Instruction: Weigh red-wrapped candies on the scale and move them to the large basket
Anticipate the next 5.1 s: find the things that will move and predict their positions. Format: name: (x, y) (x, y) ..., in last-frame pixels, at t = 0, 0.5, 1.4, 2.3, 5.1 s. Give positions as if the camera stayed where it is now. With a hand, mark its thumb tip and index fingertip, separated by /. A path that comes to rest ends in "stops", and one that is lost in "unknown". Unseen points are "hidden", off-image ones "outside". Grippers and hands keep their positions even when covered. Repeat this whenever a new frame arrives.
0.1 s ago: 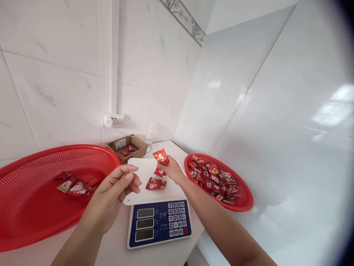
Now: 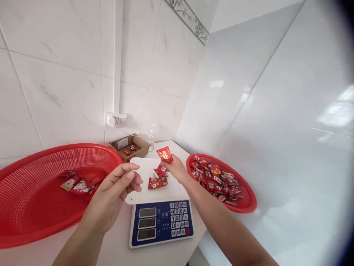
bright red packet with gold lettering: (165, 154) (169, 167) (168, 187) (170, 185) (170, 185)
small red and white candy: (160, 171) (157, 178) stops
right hand: (161, 163)/(164, 160) (170, 170)/(171, 171) (177, 185)/(175, 177) (208, 193)/(208, 197) (205, 188)/(202, 188)

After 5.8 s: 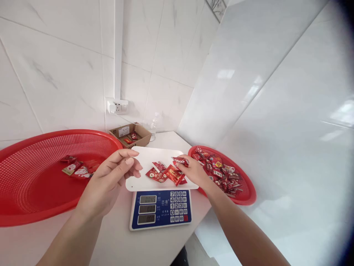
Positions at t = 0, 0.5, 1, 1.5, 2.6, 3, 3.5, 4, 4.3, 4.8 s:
dark red packet with white label: (183, 181) (183, 181) hidden hidden (229, 196) (193, 203) (163, 185) (158, 182) (140, 166) (138, 165)
maroon candy with white letters and checkered ends: (181, 161) (176, 158) (176, 171) (169, 181) (167, 186) stops
small orange-red candy: hidden hidden hidden hidden hidden hidden (181, 199) (181, 199) (189, 196) (195, 191)
left hand: (135, 158)/(137, 156) (133, 158)/(135, 154) (131, 158)/(134, 155) (133, 158)/(136, 155) (137, 159)/(138, 156) (165, 189)/(168, 182) (162, 178)/(157, 190) (168, 184)/(168, 180) (147, 163)/(144, 154) (145, 162)/(140, 157)
right hand: (179, 163)/(177, 159) (173, 159)/(171, 156) (173, 172)/(170, 168) (172, 186)/(167, 184) (219, 186)/(219, 185) (199, 186)/(193, 180) (173, 190)/(169, 191) (172, 192)/(171, 195) (185, 201)/(191, 189) (196, 187)/(197, 182)

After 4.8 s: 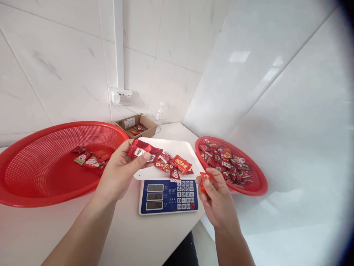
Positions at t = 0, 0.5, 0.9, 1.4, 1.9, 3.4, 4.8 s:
dark red packet with white label: (144, 152) (147, 150) (156, 154) (168, 175) (157, 160) (147, 148) (137, 142)
small orange-red candy: (206, 180) (204, 178) (203, 180) (195, 181) (192, 164) (174, 155) (174, 155)
left hand: (152, 151)/(146, 146) (153, 152)/(152, 145) (155, 158)/(154, 146) (169, 179)/(176, 174) (159, 162)/(159, 158) (148, 152)/(145, 147) (147, 150)/(141, 140)
right hand: (204, 177)/(205, 172) (204, 175)/(203, 164) (204, 174)/(201, 168) (185, 184)/(183, 177) (187, 166)/(192, 152) (217, 169)/(216, 169) (218, 171)/(217, 174)

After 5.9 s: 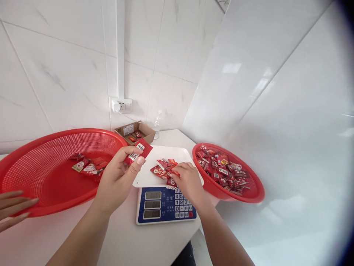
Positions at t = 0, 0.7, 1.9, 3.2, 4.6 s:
dark red packet with round patterns: (159, 172) (159, 172) (159, 172) (95, 147) hidden
dark red packet with white label: (138, 151) (138, 151) (189, 195) hidden hidden
left hand: (143, 156)/(141, 154) (142, 155)/(141, 154) (185, 202)/(194, 190) (97, 151)/(98, 147) (186, 171)/(183, 164)
right hand: (172, 172)/(170, 173) (217, 170)/(215, 170) (192, 201)/(183, 183) (210, 178)/(209, 172) (213, 175)/(208, 171)

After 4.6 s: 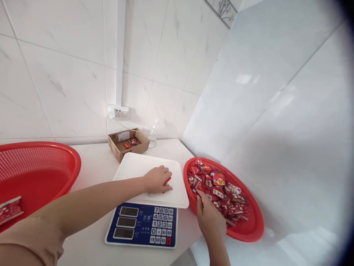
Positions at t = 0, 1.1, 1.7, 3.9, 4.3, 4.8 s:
maroon candy with white letters and checkered ends: (155, 193) (155, 193) (143, 196) hidden hidden (20, 194)
left hand: (171, 188)/(170, 180) (94, 176)/(98, 169) (146, 193)/(152, 192) (127, 188)/(133, 177) (125, 187)/(131, 175) (120, 182)/(127, 173)

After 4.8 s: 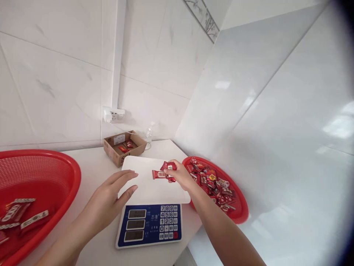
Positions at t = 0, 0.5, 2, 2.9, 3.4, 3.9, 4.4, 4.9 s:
narrow red candy with white label: (160, 174) (142, 175) stops
long maroon candy: (165, 167) (151, 183) hidden (152, 185) stops
square red candy with white label: (171, 168) (163, 177) (164, 180) (164, 189) stops
left hand: (135, 185)/(137, 176) (128, 180)/(130, 171) (131, 185)/(135, 175) (133, 187)/(135, 175) (134, 188)/(138, 177) stops
right hand: (164, 170)/(166, 166) (157, 179)/(158, 172) (141, 188)/(139, 176) (196, 199)/(192, 196) unknown

